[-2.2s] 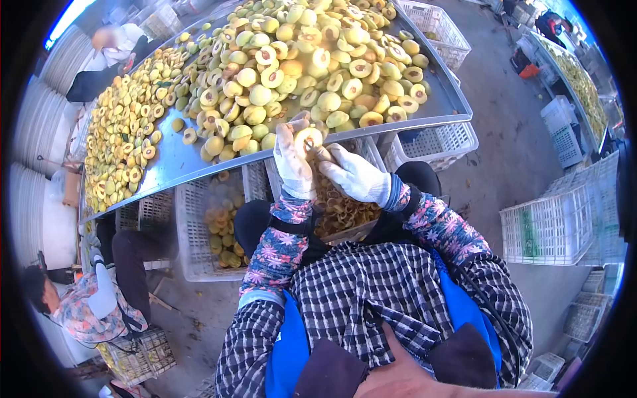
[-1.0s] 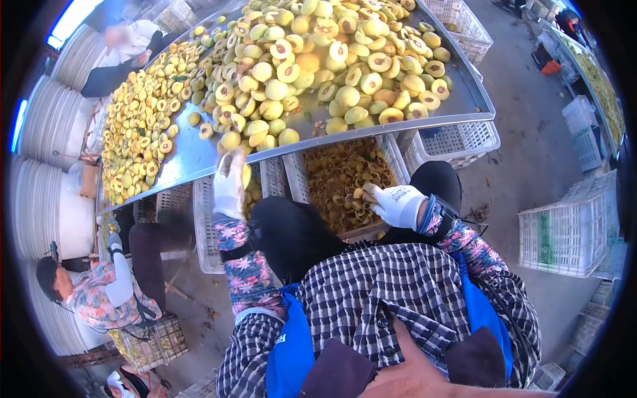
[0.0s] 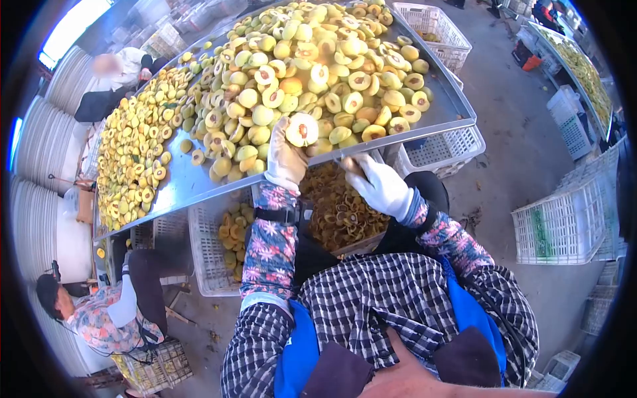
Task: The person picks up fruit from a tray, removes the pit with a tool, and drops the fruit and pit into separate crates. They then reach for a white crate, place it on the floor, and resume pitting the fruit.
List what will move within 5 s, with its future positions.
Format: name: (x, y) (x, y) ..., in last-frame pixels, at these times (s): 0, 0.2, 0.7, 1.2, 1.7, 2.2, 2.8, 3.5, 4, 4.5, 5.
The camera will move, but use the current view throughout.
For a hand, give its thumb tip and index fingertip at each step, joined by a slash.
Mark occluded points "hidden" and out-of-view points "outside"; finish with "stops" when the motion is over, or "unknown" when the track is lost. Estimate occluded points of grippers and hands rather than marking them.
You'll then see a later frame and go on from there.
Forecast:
pitting tool with wooden handle: (348, 164) (326, 152) (330, 161) (343, 142) (337, 151) (333, 160) (335, 169) (333, 182) (331, 186) (353, 212) (353, 210)
yellow peach half: (302, 130) (309, 144) (316, 153) (325, 154) (324, 158) (318, 155) (319, 165) (324, 173) (325, 174) hidden hidden
left hand: (282, 118)/(303, 116) (288, 132)/(307, 124) (295, 140)/(314, 136) (312, 164)/(314, 131) (301, 144)/(316, 137) (295, 147)/(305, 134) (297, 151)/(314, 148) (310, 153)/(322, 159) (310, 151)/(324, 158) (239, 182)/(227, 175) (349, 135)/(344, 125)
right hand: (350, 180)/(353, 159) (331, 168)/(340, 142) (333, 179)/(338, 158) (335, 158)/(343, 155) (337, 166)/(342, 154) (335, 174)/(341, 160) (334, 180)/(334, 169) (331, 189)/(334, 195) (336, 186)/(336, 205) (359, 223)/(353, 206) (361, 223)/(354, 208)

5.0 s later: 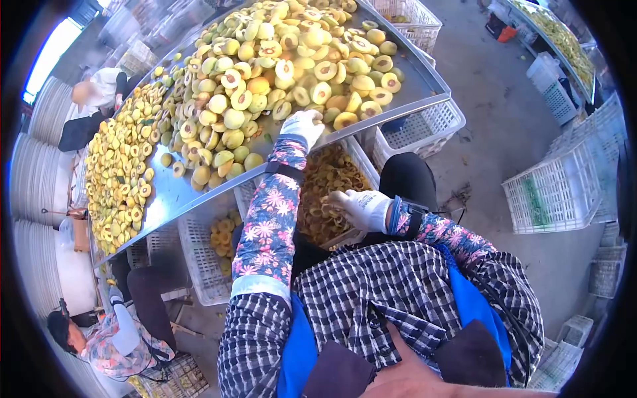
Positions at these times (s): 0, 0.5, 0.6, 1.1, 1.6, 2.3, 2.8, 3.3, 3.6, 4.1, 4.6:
pitting tool with wooden handle: (334, 201) (334, 169) (334, 172) (334, 146) (311, 152) (312, 171) (305, 176) (327, 195) (333, 204) (336, 200) (296, 153)
yellow peach half: hidden (308, 133) (309, 131) (305, 136) (298, 150) (298, 163) (297, 167) (263, 182) hidden hidden hidden
yellow peach half: hidden hidden hidden hidden hidden (294, 122) (294, 122) (294, 122) (294, 122) (294, 117) (274, 150)
left hand: (322, 126)/(316, 117) (303, 133)/(299, 122) (310, 125)/(295, 123) (307, 131)/(298, 123) (264, 134)/(289, 133) (273, 139)/(297, 147) (273, 138)/(297, 150) (251, 160)/(261, 170) (231, 171)/(217, 162) (298, 124)/(294, 111) (234, 146)/(267, 132)
right hand: (345, 213)/(336, 199) (338, 189)/(332, 168) (339, 186)/(335, 167) (334, 164)/(335, 151) (317, 169)/(320, 147) (314, 186)/(314, 171) (311, 172)/(310, 195) (330, 203)/(334, 201) (341, 214)/(339, 199) (340, 209)/(335, 195) (300, 170)/(304, 150)

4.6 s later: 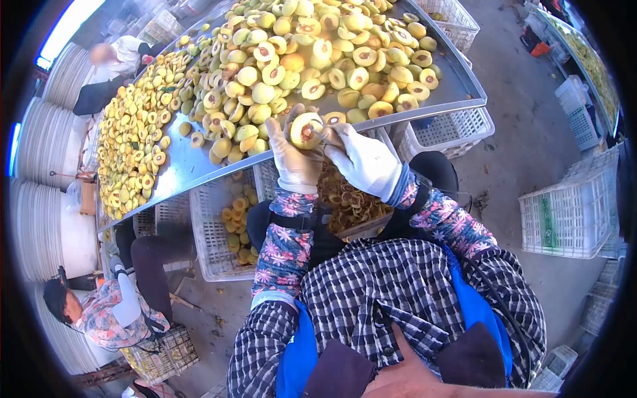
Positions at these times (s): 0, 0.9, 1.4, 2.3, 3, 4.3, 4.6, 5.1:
pitting tool with wooden handle: (329, 136) (343, 138) (337, 151) (342, 163) (359, 188) (333, 134) (337, 145) (350, 140)
yellow peach half: (306, 130) (318, 136) (325, 146) (333, 152) hidden hidden hidden hidden
yellow peach half: (334, 119) (334, 119) (334, 119) (334, 119) (334, 119) (320, 122) (324, 133) (331, 133)
left hand: (264, 121)/(300, 111) (297, 131)/(309, 118) (292, 132)/(324, 128) (315, 126)/(336, 135) (240, 161)/(228, 151) (287, 113)/(314, 105) (295, 119)/(321, 118) (315, 122)/(330, 120)
right hand: (331, 154)/(338, 134) (343, 155)/(351, 132) (342, 166)/(348, 150) (343, 175)/(348, 168) (369, 213)/(355, 201) (337, 151)/(344, 129) (342, 166)/(347, 143) (353, 157)/(356, 138)

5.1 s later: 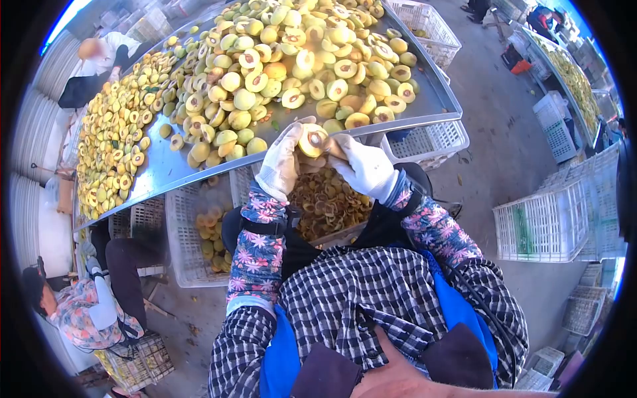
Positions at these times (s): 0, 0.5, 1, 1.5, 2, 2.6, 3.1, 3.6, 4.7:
pitting tool with wooden handle: (331, 147) (328, 144) (319, 163) (321, 168) (320, 174) (317, 183) (338, 195) (334, 190) (315, 154)
yellow peach half: (313, 140) (312, 139) (309, 152) (313, 156) (313, 161) (294, 160) hidden hidden hidden
yellow peach half: (257, 146) (257, 146) (257, 146) (257, 146) (257, 146) (257, 146) (257, 146) (264, 142) (302, 144)
left hand: (298, 128)/(313, 127) (281, 127)/(301, 121) (280, 122)/(298, 136) (300, 125)/(310, 145) (298, 127)/(312, 148) (267, 130)/(287, 143) (217, 163)/(202, 158) (269, 138)/(257, 129) (271, 130)/(297, 126)
right hand: (334, 164)/(337, 145) (329, 162)/(338, 143) (325, 183)/(329, 156) (322, 180)/(320, 165) (326, 178)/(320, 193) (319, 194)/(315, 197) (347, 207)/(339, 191) (341, 205)/(331, 185) (318, 170)/(321, 162)

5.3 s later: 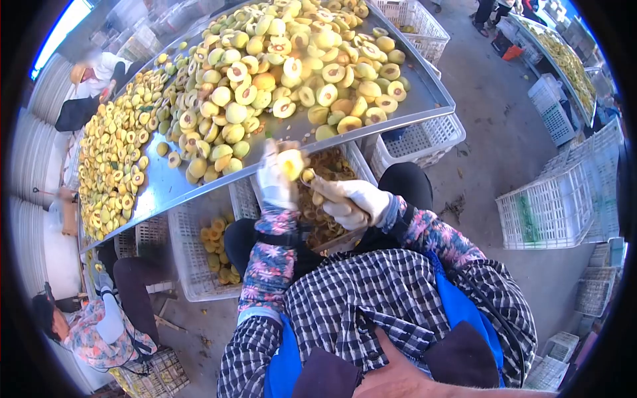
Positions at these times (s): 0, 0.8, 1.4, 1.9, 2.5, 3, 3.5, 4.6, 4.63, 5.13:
pitting tool with wooden handle: (321, 185) (330, 209) (332, 192) (303, 151) (314, 153) (313, 169) (311, 165) (312, 189) (315, 192) (321, 208)
yellow peach half: (284, 107) (283, 111) (299, 121) (291, 142) (285, 153) (297, 164) (294, 164) (298, 168) (284, 169) hidden
left hand: (266, 143)/(288, 148) (287, 110)/(272, 109) (303, 116)/(301, 113) (253, 130)/(284, 122) (259, 148)/(271, 125) (256, 138)/(294, 138) (264, 144)/(282, 145) (275, 146)/(287, 153) (265, 147)/(275, 153) (270, 120)/(274, 90)
right hand: (326, 181)/(320, 202) (334, 222)/(333, 208) (332, 209)/(330, 192) (306, 169)/(313, 146) (316, 169)/(322, 153) (318, 183)/(321, 162) (314, 184)/(318, 162) (317, 191)/(314, 206) (319, 195)/(316, 209) (327, 226)/(315, 205)

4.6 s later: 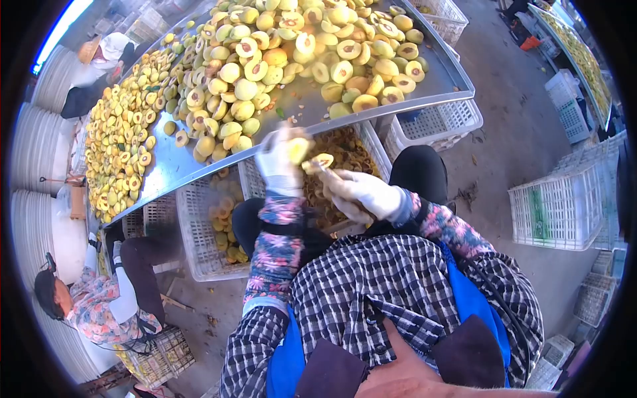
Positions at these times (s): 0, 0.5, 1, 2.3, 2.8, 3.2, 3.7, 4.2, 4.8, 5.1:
pitting tool with wooden handle: (328, 177) (334, 191) (343, 178) (335, 176) (340, 192) (342, 188) (308, 129) (310, 136) (315, 147) (317, 148)
yellow peach half: hidden hidden (286, 85) (248, 144) hidden hidden hidden hidden hidden hidden
yellow peach half: hidden hidden hidden hidden (329, 84) (313, 87) (283, 123) (295, 127) (303, 137) (304, 137)
left hand: (276, 128)/(287, 134) (281, 98)/(286, 67) (296, 85)/(293, 75) (247, 130)/(251, 125) (304, 96)/(290, 82) (320, 88)/(308, 76) (251, 112)/(278, 102) (270, 115)/(285, 110) (283, 110)/(299, 116) (286, 108)/(301, 117)
right hand: (334, 181)/(329, 195) (340, 209)/(328, 187) (344, 196)/(337, 183) (333, 196)/(328, 182) (346, 204)/(347, 191) (347, 203)/(348, 188) (311, 149)/(316, 126) (314, 155)/(322, 136) (316, 159)/(315, 165) (319, 154)/(314, 169)

